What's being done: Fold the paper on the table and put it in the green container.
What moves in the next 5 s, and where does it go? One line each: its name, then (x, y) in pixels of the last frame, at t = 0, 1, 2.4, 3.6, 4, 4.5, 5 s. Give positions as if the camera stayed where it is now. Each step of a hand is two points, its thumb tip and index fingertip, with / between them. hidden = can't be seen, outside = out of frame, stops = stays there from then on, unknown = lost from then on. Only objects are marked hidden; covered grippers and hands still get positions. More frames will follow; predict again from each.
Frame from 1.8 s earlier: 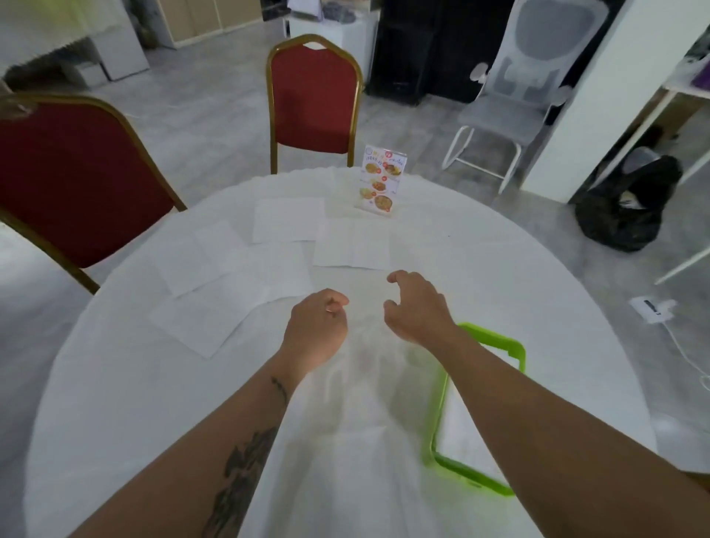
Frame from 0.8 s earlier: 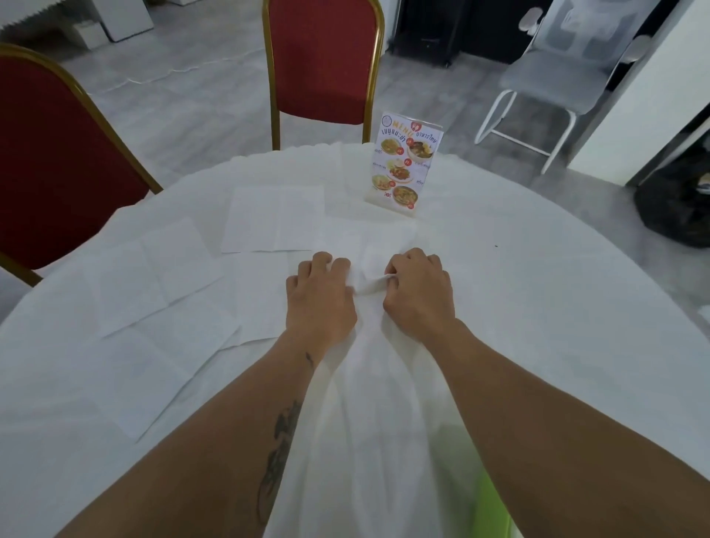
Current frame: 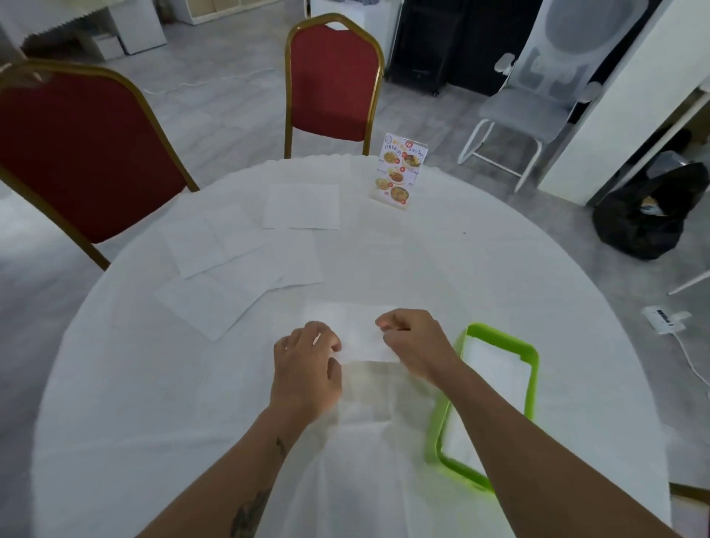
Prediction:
white paper napkin: (353, 332) (291, 406) (364, 373) (479, 393) (498, 385) stops
left hand: (325, 368)/(335, 354) (248, 420)/(268, 400) (320, 398)/(338, 375) (436, 420)/(456, 405) (333, 371)/(352, 362) (238, 340)/(235, 324) (248, 305)/(225, 286)
right hand: (391, 335)/(375, 322) (322, 423)/(283, 378) (387, 372)/(384, 376) (489, 418)/(493, 387) (406, 360)/(406, 331) (318, 347)/(318, 326) (315, 325)/(308, 306)

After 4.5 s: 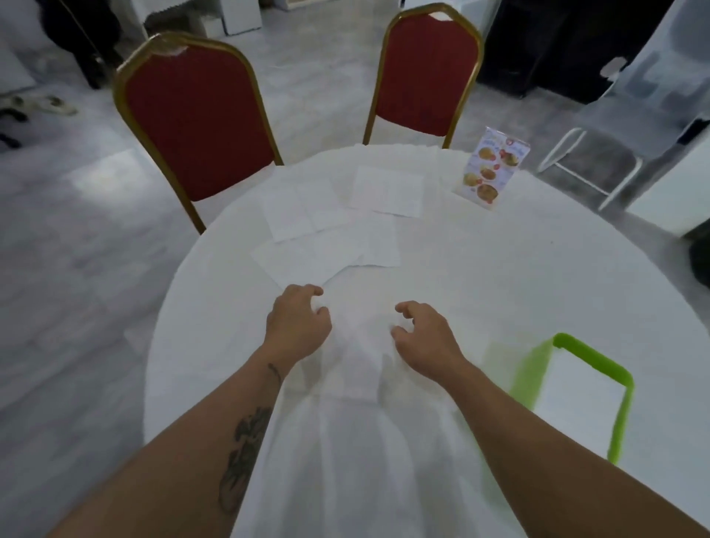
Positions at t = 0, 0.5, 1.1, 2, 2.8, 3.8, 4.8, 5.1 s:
white paper napkin: (307, 256) (310, 253) (355, 296) (418, 346) (437, 336) (581, 419) (575, 423) (570, 416)
left hand: (322, 306)/(319, 292) (330, 276)/(311, 255) (354, 319)/(354, 319) (375, 376)/(382, 350) (401, 389)/(413, 355) (532, 432)/(547, 407) (532, 444)/(559, 416) (519, 438)/(549, 412)
right hand: (396, 328)/(396, 308) (393, 307)/(387, 288) (397, 295)/(387, 305) (438, 365)/(436, 341) (454, 334)/(454, 338) (616, 451)/(620, 430) (602, 440)/(637, 402) (572, 458)/(571, 415)

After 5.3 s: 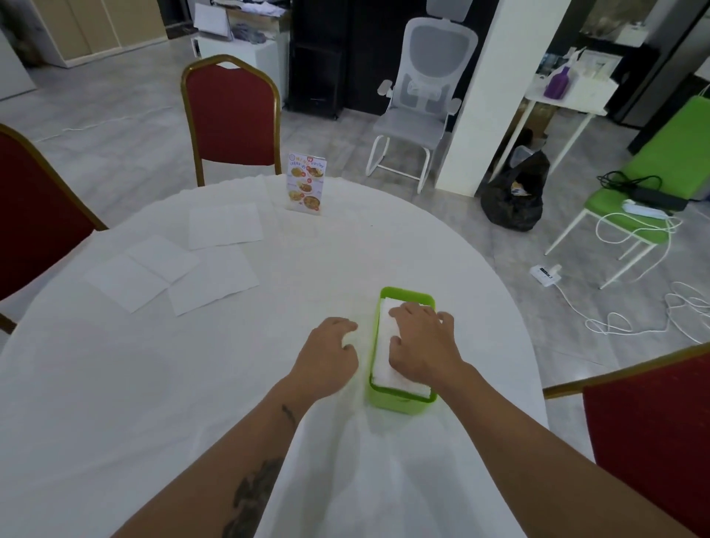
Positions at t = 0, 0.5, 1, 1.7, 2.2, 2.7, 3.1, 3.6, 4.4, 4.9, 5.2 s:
white paper napkin: (402, 346) (406, 332) (406, 332) (406, 332) (406, 332) (406, 332) (406, 332) (406, 332) hidden hidden hidden
white paper napkin: (212, 280) (212, 280) (211, 277) (248, 307) (275, 343) (297, 345) (298, 345) (347, 315) (400, 342) stops
left hand: (344, 345)/(355, 323) (228, 314)/(232, 300) (225, 295)/(208, 277) (245, 322)/(248, 324) (253, 358)/(262, 346) (272, 386)/(275, 353) (275, 391)/(284, 351) (316, 349)/(319, 323) (369, 354)/(387, 332) (379, 364)/(386, 341) (374, 353)/(381, 337)
right hand: (398, 337)/(391, 313) (294, 312)/(288, 290) (275, 308)/(267, 286) (269, 290)/(266, 301) (298, 338)/(286, 331) (319, 346)/(318, 327) (306, 332)/(308, 331) (370, 309)/(363, 305) (433, 340)/(430, 325) (408, 352)/(405, 329) (404, 339)/(399, 320)

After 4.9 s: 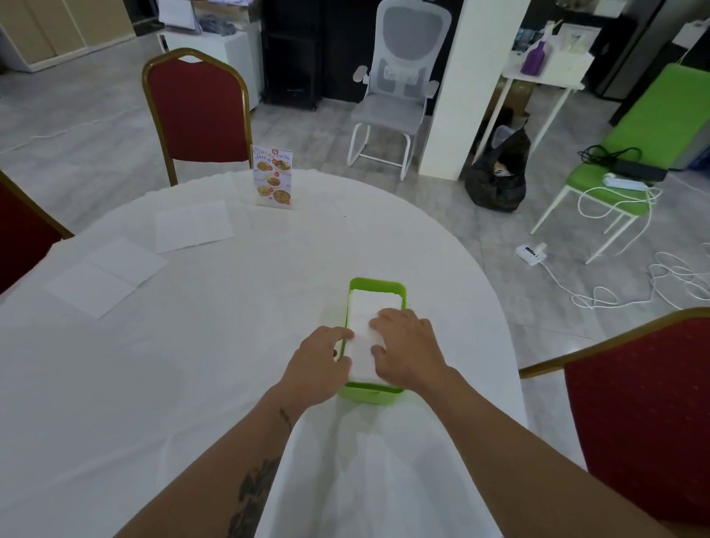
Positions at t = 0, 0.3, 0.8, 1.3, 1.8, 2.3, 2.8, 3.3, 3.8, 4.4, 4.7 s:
white paper napkin: (373, 336) (376, 336) (393, 328) stops
white paper napkin: (105, 276) (105, 276) (105, 276) (106, 270) (113, 266) (184, 305) (217, 363) (237, 366) (237, 368) (243, 366) (296, 336)
left hand: (346, 356)/(354, 333) (340, 346)/(348, 329) (181, 313)/(196, 299) (139, 289)/(129, 280) (132, 277)/(136, 278) (199, 325)/(199, 321) (187, 356)/(193, 341) (214, 384)/(211, 367) (211, 396)/(211, 369) (214, 396)/(209, 365) (248, 339)/(257, 324)
right hand: (375, 342)/(373, 319) (370, 329)/(366, 310) (248, 304)/(246, 290) (196, 292)/(194, 273) (193, 281)/(193, 266) (211, 293)/(210, 296) (227, 340)/(223, 340) (248, 348)/(246, 332) (246, 351)/(248, 335) (244, 348)/(243, 350) (304, 314)/(307, 320)

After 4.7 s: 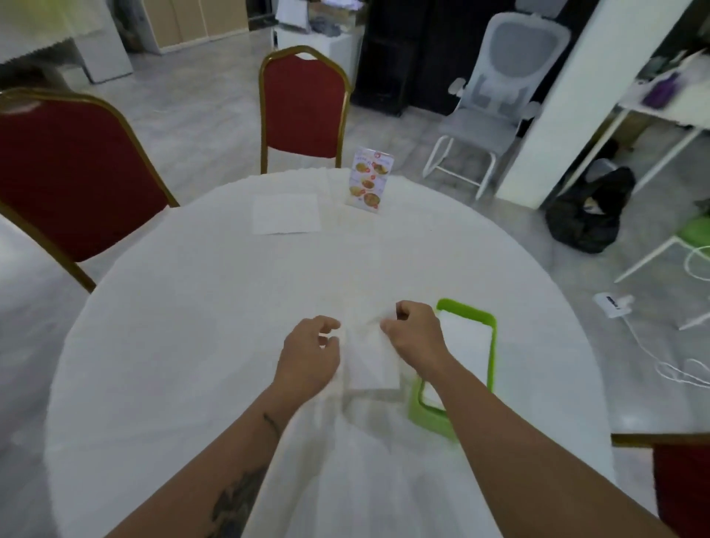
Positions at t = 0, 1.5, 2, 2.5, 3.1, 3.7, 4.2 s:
white paper napkin: (372, 344) (457, 359) stops
white paper napkin: (286, 214) (286, 214) (286, 214) (286, 214) (281, 215) (290, 243) (312, 347)
left hand: (331, 338)/(341, 326) (361, 326)/(373, 320) (283, 270)/(294, 264) (266, 258)/(267, 226) (265, 245)/(267, 219) (268, 271)/(271, 245) (273, 389)/(289, 351)
right hand: (389, 325)/(390, 332) (413, 316)/(410, 299) (344, 270)/(345, 254) (299, 239)/(304, 219) (302, 226)/(302, 219) (319, 247)/(313, 232) (361, 326)/(337, 305)

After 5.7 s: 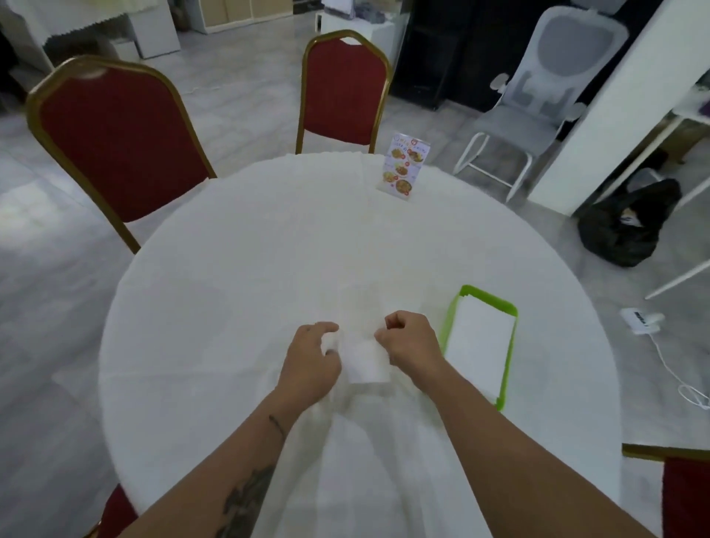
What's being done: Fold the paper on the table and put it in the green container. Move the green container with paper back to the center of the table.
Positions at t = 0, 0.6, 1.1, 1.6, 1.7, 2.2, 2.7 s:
green plastic container: (477, 349) (477, 349) (477, 349) (477, 349) (467, 351) (465, 351) (542, 355)
white paper napkin: (364, 333) (475, 346) (474, 347) (473, 346) (474, 346) (478, 347) (567, 351)
left hand: (328, 349)/(339, 326) (432, 345)/(443, 328) (443, 355)/(453, 336) (442, 357)/(450, 339) (443, 349)/(449, 327) (460, 327)/(457, 340) (553, 331)/(551, 345)
right hand: (383, 337)/(383, 340) (505, 363)/(500, 361) (497, 353)/(520, 323) (486, 352)/(489, 332) (498, 351)/(503, 330) (507, 361)/(494, 352) (592, 355)/(577, 351)

